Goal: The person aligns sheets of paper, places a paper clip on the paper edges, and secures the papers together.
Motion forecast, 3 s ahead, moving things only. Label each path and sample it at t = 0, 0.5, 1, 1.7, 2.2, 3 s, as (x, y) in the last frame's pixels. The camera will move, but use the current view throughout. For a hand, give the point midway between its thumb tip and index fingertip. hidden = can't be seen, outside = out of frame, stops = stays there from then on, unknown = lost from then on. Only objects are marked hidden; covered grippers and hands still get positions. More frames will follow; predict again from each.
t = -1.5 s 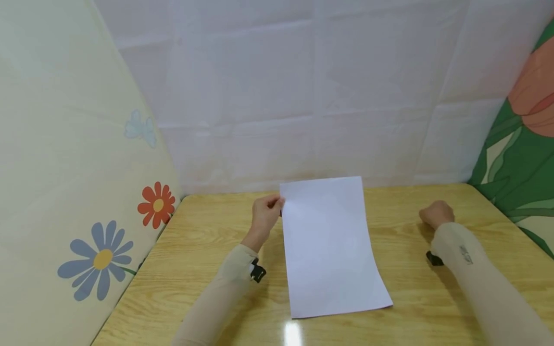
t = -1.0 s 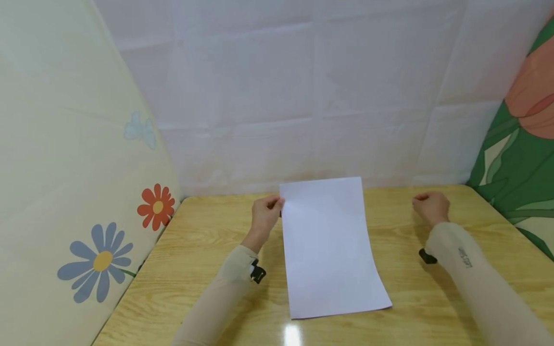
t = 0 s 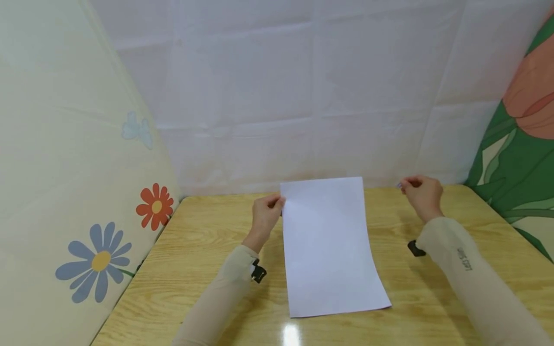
small blue paper clip: (399, 185) (380, 169) (358, 170) (331, 175) (319, 175) hidden
right hand: (409, 180) (389, 166) (366, 169) (337, 177) (326, 176) unknown

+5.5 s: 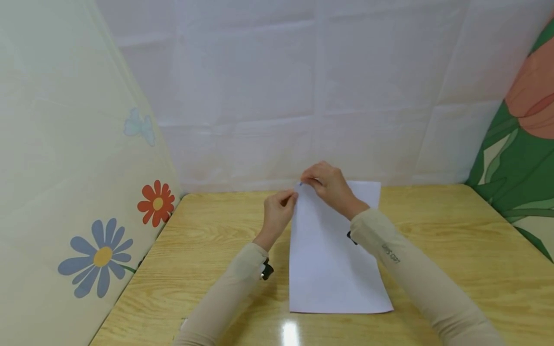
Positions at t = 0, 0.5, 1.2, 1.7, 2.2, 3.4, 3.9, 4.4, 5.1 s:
stack of white paper sheets: (335, 247) (336, 247) (335, 247) (335, 248) (333, 246) (334, 244) (337, 241) (335, 239) (327, 238)
small blue paper clip: (301, 184) (300, 182) (299, 183) (298, 186) (296, 184) (289, 182) (298, 179) (299, 176) (294, 179)
left hand: (300, 194) (299, 194) (298, 195) (298, 196) (295, 196) (290, 197) (296, 218) (296, 226) (292, 228)
right hand: (304, 180) (301, 181) (300, 183) (300, 186) (361, 176) (370, 213) (374, 211) (372, 211) (362, 223)

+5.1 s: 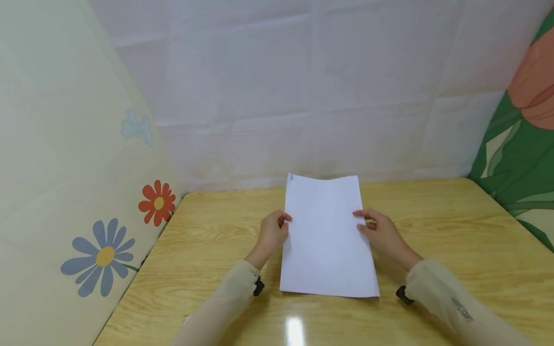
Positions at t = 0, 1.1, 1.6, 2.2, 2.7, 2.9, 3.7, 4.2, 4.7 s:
small blue paper clip: (292, 177) (297, 189) (290, 198) (290, 198) (289, 195) (289, 194) (289, 193) (289, 194) hidden
left hand: (290, 225) (299, 237) (298, 250) (297, 249) (297, 245) (297, 244) stops
right hand: (361, 219) (353, 234) (350, 237) (348, 236) (347, 232) stops

